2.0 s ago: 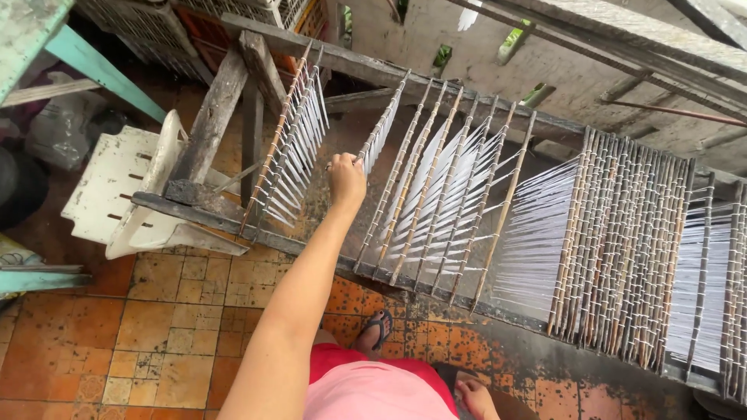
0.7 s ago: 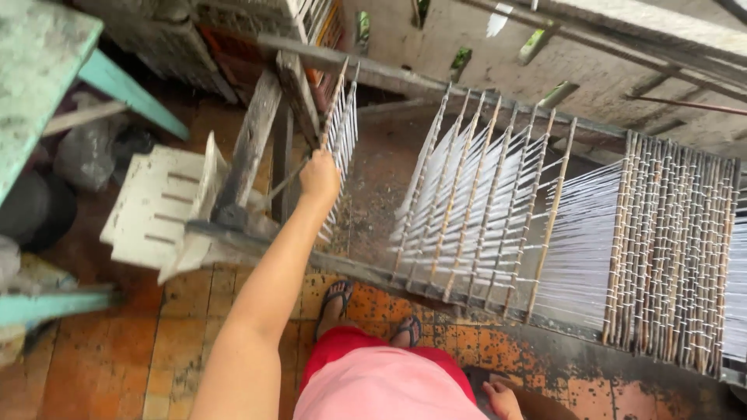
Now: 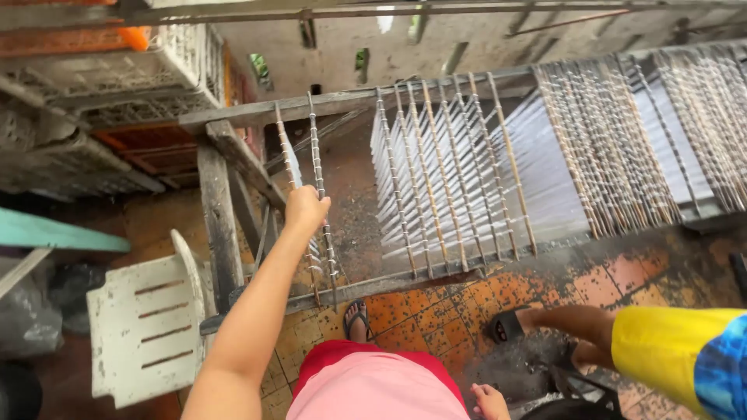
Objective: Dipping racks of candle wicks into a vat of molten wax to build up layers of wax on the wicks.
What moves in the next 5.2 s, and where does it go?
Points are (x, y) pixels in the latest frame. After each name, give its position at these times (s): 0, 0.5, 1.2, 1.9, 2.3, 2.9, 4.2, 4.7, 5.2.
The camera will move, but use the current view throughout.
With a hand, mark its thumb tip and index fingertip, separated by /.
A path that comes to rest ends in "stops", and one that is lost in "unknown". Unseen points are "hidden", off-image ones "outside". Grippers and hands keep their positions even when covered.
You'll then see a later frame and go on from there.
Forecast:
wooden rod of hanging white candle wicks: (322, 198) (493, 232) outside outside hidden hidden outside outside outside
left hand: (324, 196)/(319, 207) (475, 234)/(452, 241) outside outside unknown
right hand: (474, 385)/(469, 393) outside outside outside outside outside outside outside outside

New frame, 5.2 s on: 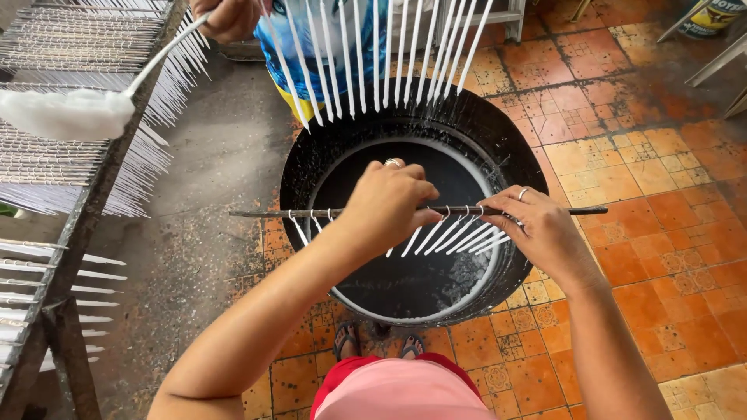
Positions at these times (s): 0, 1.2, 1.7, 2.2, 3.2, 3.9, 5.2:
wooden rod of hanging white candle wicks: (420, 211) (423, 212) (421, 218) (419, 226) (411, 233) (426, 233) (427, 240)
left hand: (434, 218)/(434, 200) (409, 219)/(405, 211) (411, 225)/(409, 217) (405, 233)/(404, 222) (399, 238)/(396, 224) (408, 245)/(401, 236) (412, 249)/(404, 245)
right hand: (482, 214)/(480, 205) (479, 217)/(474, 200) (476, 222)/(473, 215) (472, 234)/(469, 222) (467, 239)/(464, 229) (553, 238)/(583, 220) (539, 226)/(538, 231)

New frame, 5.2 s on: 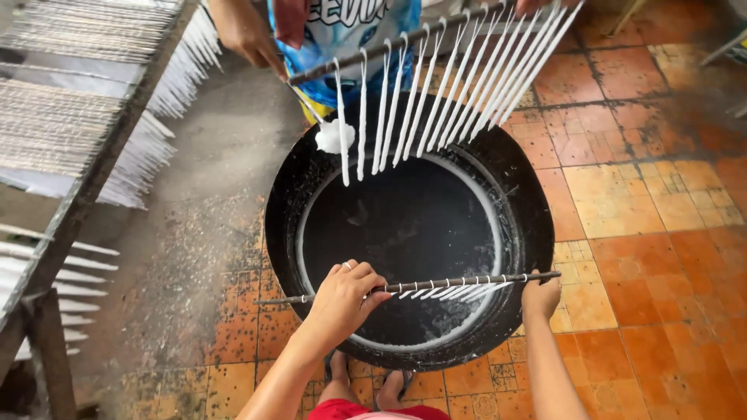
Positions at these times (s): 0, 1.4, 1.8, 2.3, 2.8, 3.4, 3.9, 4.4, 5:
wooden rod of hanging white candle wicks: (406, 287) (391, 289) (391, 290) (400, 294) (400, 296) (407, 299) (392, 217) (388, 218) (388, 222)
left hand: (388, 296)/(382, 289) (374, 298)/(369, 290) (371, 297)/(366, 289) (381, 302)/(376, 295) (385, 304)/(381, 296) (401, 307)/(398, 296) (389, 229)/(386, 222) (385, 223)/(384, 218) (384, 225)/(383, 220)
right hand: (538, 271)/(537, 274) (542, 271)/(548, 268) (544, 276)/(553, 267) (538, 272)/(544, 269) (548, 293)/(564, 280) (434, 300)/(431, 291) (541, 257)/(575, 252) (541, 265)/(562, 257) (543, 264)/(561, 258)

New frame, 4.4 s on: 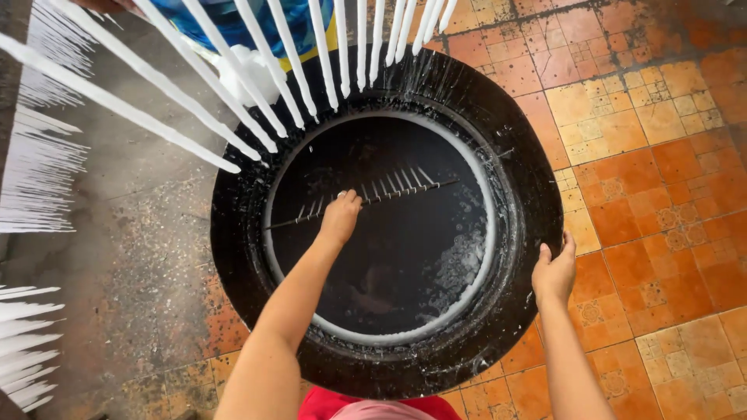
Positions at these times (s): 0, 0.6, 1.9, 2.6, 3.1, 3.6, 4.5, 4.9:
wooden rod of hanging white candle wicks: (362, 203) (363, 202) (386, 293) (373, 364) (379, 374) (391, 351) (371, 267) (379, 253)
left hand: (360, 209)/(357, 203) (359, 206)/(357, 201) (372, 303)/(359, 294) (300, 393)/(295, 366) (291, 401)/(284, 374) (381, 365)/(380, 346) (370, 268)/(369, 260) (371, 260)/(371, 251)
right hand: (544, 248)/(567, 235) (545, 246)/(565, 235) (501, 325)/(529, 293) (471, 359)/(476, 338) (472, 366)/(472, 344) (460, 357)/(457, 341) (516, 291)/(560, 275) (514, 289)/(558, 273)

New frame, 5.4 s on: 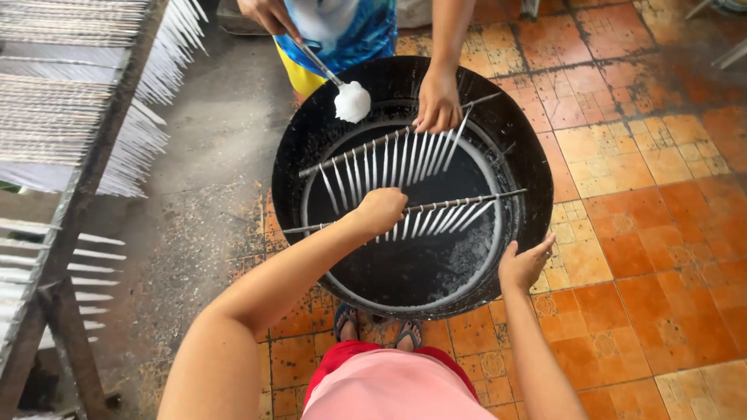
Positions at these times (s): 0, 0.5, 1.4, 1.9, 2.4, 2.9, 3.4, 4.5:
wooden rod of hanging white candle wicks: (405, 210) (420, 197) (428, 197) (399, 216) (396, 231) (403, 192) (422, 174) (421, 188)
left hand: (399, 217)/(397, 208) (411, 206)/(407, 198) (417, 203)/(416, 199) (393, 213)/(395, 214) (385, 233)/(393, 230) (396, 189)/(395, 190) (397, 166)/(401, 177) (402, 185)/(406, 189)
right hand: (512, 245)/(553, 234) (516, 264)/(547, 253) (518, 265)/(540, 252) (522, 264)/(539, 251) (523, 260)/(542, 252) (520, 259)/(542, 248) (504, 175)/(508, 147) (505, 204)/(507, 182)

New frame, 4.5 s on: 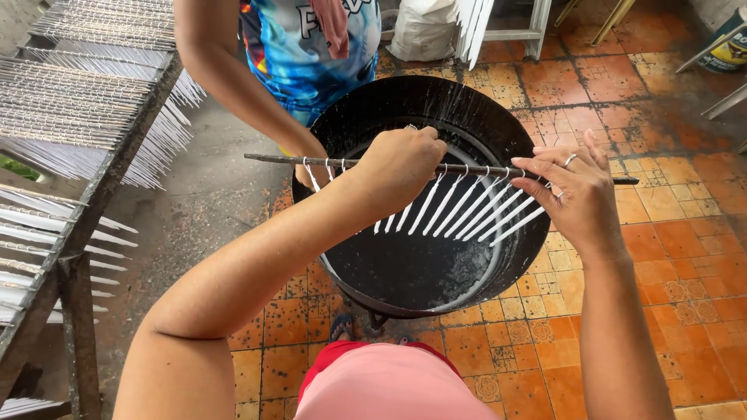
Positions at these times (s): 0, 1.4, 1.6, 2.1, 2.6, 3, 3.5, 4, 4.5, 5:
wooden rod of hanging white candle wicks: (441, 168) (441, 180) (439, 181) (437, 181) (424, 201) (421, 199) (406, 203) (406, 238) (408, 216) (425, 190)
left hand: (424, 166)/(427, 169) (423, 181)/(406, 183) (401, 208)/(421, 200) (423, 190)/(409, 186) (409, 209)/(408, 200) (405, 206)/(403, 197) (394, 210)/(393, 201) (398, 236)/(400, 235) (399, 220)/(399, 213) (414, 195)/(411, 190)
right hand: (515, 183)/(518, 162) (511, 194)/(512, 179) (509, 194)/(511, 179) (505, 195)/(511, 171) (528, 237)/(561, 242) (532, 249)/(543, 245) (535, 246)/(547, 242) (535, 243)/(549, 242) (538, 249)/(550, 245) (534, 246)/(544, 241)

